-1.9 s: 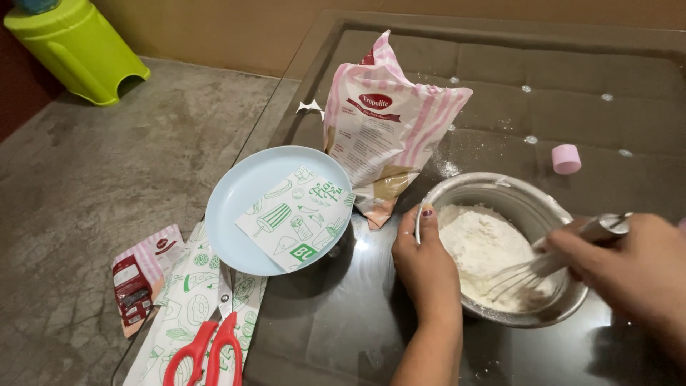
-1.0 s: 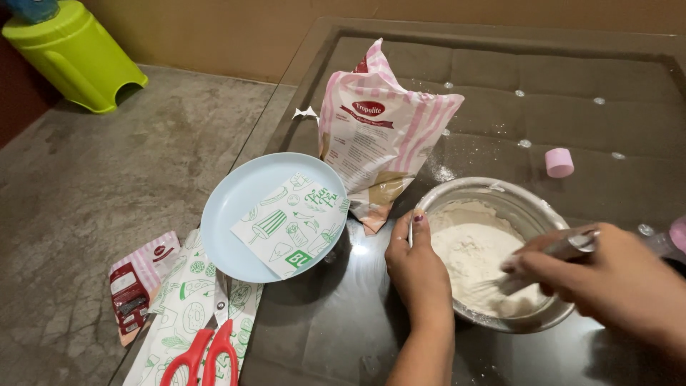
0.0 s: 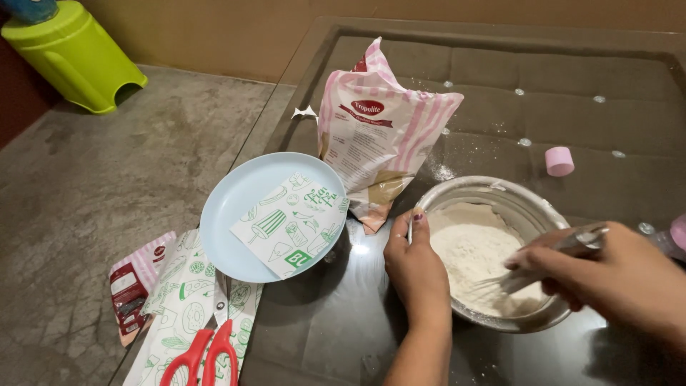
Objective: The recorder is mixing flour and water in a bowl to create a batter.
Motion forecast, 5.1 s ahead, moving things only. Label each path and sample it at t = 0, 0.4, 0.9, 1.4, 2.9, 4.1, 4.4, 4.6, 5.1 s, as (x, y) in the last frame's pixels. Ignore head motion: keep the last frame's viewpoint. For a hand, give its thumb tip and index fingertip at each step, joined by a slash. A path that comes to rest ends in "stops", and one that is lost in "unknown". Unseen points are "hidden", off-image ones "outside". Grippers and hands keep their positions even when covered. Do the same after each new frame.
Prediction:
metal wire whisk: (527, 276) (560, 228) (515, 266) (552, 228) (512, 269) (572, 247) (511, 221) (501, 236) (576, 257)
right hand: (533, 256)/(529, 262) (555, 215)/(565, 227) (512, 248)/(509, 262) (547, 215)/(555, 231) (509, 258)/(508, 268) (586, 228)/(576, 242) (510, 212)/(505, 216) (488, 225)/(483, 237) (583, 235)/(579, 251)

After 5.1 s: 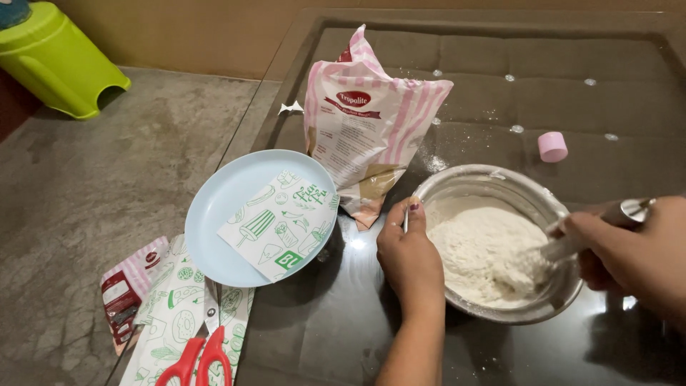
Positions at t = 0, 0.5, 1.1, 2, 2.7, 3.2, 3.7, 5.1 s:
metal wire whisk: (568, 244) (492, 220) (573, 240) (558, 232) (536, 210) (516, 229) (496, 217) (503, 245)
right hand: (574, 222)/(570, 239) (478, 216)/(474, 218) (587, 217)/(573, 231) (570, 211)/(554, 224) (547, 193)/(530, 201) (512, 203)/(524, 218) (488, 209)/(487, 215) (496, 237)/(488, 247)

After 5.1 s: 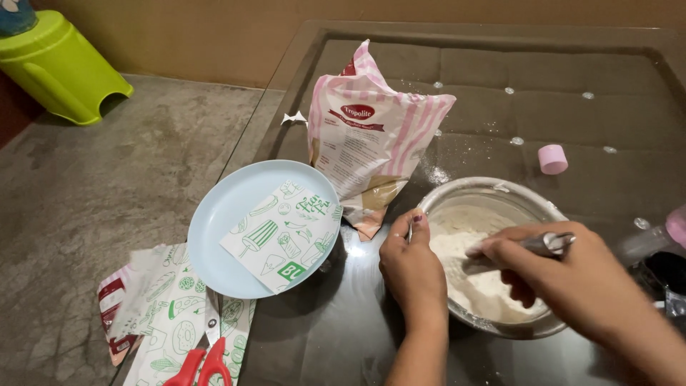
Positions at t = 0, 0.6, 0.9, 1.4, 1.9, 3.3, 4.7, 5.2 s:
metal wire whisk: (504, 257) (534, 225) (489, 252) (563, 236) (501, 254) (556, 239) (551, 236) (567, 235)
black measuring cup: (667, 273) (667, 273) (667, 273) (667, 273) (667, 273) (667, 273) (667, 273) (680, 268)
left hand: (419, 215)/(420, 215) (422, 214)/(424, 213) (420, 214)/(422, 215) (420, 215)/(420, 217) (418, 215)/(418, 214) (421, 215)/(418, 215) (518, 209)/(516, 209) (577, 209)/(583, 191)
right hand: (496, 249)/(489, 258) (527, 215)/(528, 222) (477, 247)/(477, 256) (572, 217)/(563, 227) (488, 241)/(486, 258) (569, 212)/(566, 211) (531, 219)/(545, 209) (643, 201)/(682, 184)

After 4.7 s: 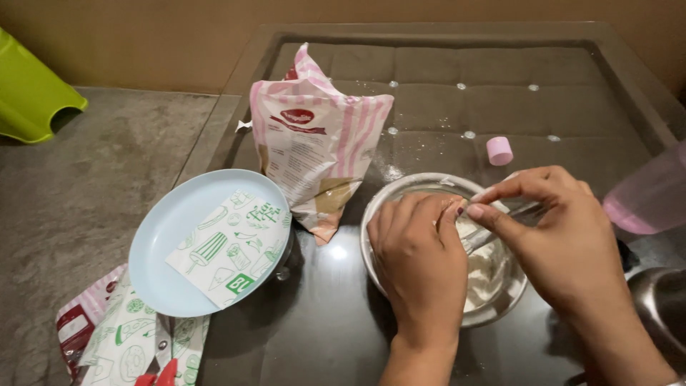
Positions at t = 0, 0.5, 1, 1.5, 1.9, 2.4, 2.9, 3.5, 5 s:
metal wire whisk: (495, 227) (530, 225) (502, 223) stops
black measuring cup: (624, 257) (623, 250) (622, 244) (622, 238) (612, 235) (617, 225) (610, 215) (603, 178) (586, 111)
pink plastic water bottle: (652, 195) (652, 195) (652, 195) (652, 195) (652, 195) (652, 195) (652, 195) (652, 195) outside
left hand: (455, 204)/(454, 203) (510, 200)/(515, 182) (599, 225)/(612, 186) (641, 220)/(600, 197) (600, 221)/(577, 213) (538, 231)/(589, 257) (596, 278)/(570, 211) (578, 225)/(557, 166) (578, 153)/(533, 121)
right hand: (473, 212)/(487, 201) (574, 189)/(608, 170) (587, 221)/(585, 212) (566, 241)/(574, 262) (566, 244)/(568, 259) (575, 236)/(574, 255) (600, 215)/(583, 234) (666, 154)/(642, 140) (663, 126)/outside

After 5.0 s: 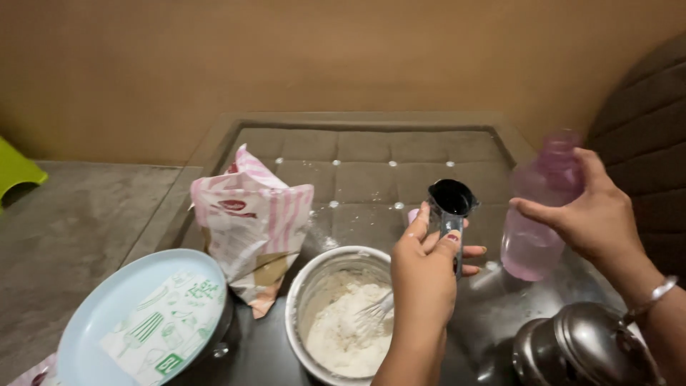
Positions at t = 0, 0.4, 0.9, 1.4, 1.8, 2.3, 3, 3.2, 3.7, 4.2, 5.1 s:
black measuring cup: (451, 203) (386, 216) (388, 219) (382, 221) (381, 222) (385, 225) (388, 229) (387, 230) (385, 232) (384, 229) (381, 228)
pink plastic water bottle: (541, 209) (454, 193) (444, 197) (462, 195) (475, 190) (485, 185) (486, 180) (489, 180) (492, 179) (455, 192) (448, 194)
left hand: (451, 233)/(425, 205) (391, 247)/(362, 219) (388, 250)/(364, 221) (384, 250)/(362, 222) (382, 253)/(360, 222) (385, 256)/(364, 226) (388, 261)/(370, 231) (387, 260)/(368, 232) (385, 263)/(370, 231) (382, 261)/(365, 231) (379, 262)/(365, 225)
right hand: (518, 207)/(575, 152) (458, 220)/(454, 157) (446, 228)/(419, 175) (447, 224)/(415, 175) (456, 223)/(421, 171) (465, 225)/(427, 173) (469, 222)/(426, 173) (472, 219)/(426, 173) (473, 223)/(430, 174) (454, 225)/(428, 168) (431, 195)/(472, 146)

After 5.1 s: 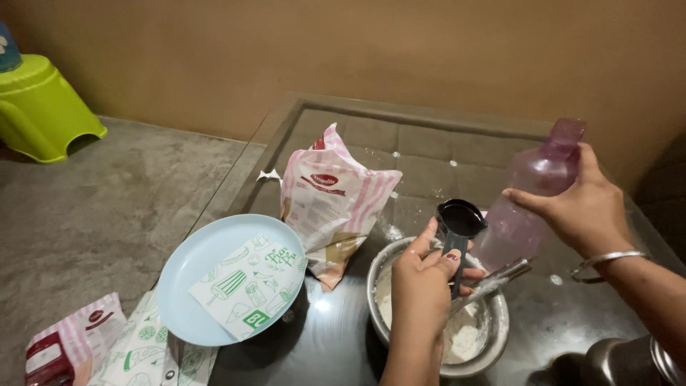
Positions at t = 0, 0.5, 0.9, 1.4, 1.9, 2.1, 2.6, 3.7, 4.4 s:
metal wire whisk: (477, 293) (477, 293) (477, 293) (472, 295) (470, 295) (471, 296) (483, 301) (507, 310) (505, 306)
steel mixing bowl: (438, 307) (438, 307) (438, 307) (435, 308) (438, 309) (439, 309) (447, 310) (470, 324) (471, 324)
black measuring cup: (460, 222) (452, 239) (435, 260) (417, 266) (410, 266) (407, 265) (400, 259) (378, 255) (438, 262)
pink plastic water bottle: (531, 198) (550, 207) (530, 225) stops
left hand: (456, 256)/(439, 217) (444, 273)/(428, 236) (423, 297)/(407, 257) (407, 301)/(393, 256) (389, 303)/(391, 254) (398, 299)/(387, 256) (386, 287)/(378, 255) (368, 281)/(361, 256) (413, 284)/(420, 246)
right hand: (510, 198)/(563, 153) (521, 210)/(625, 159) (543, 293)/(562, 289) (496, 271)/(488, 280) (493, 274)/(487, 270) (484, 281)/(484, 274) (486, 288)/(488, 284) (512, 295)/(517, 293) (508, 289)/(511, 298)

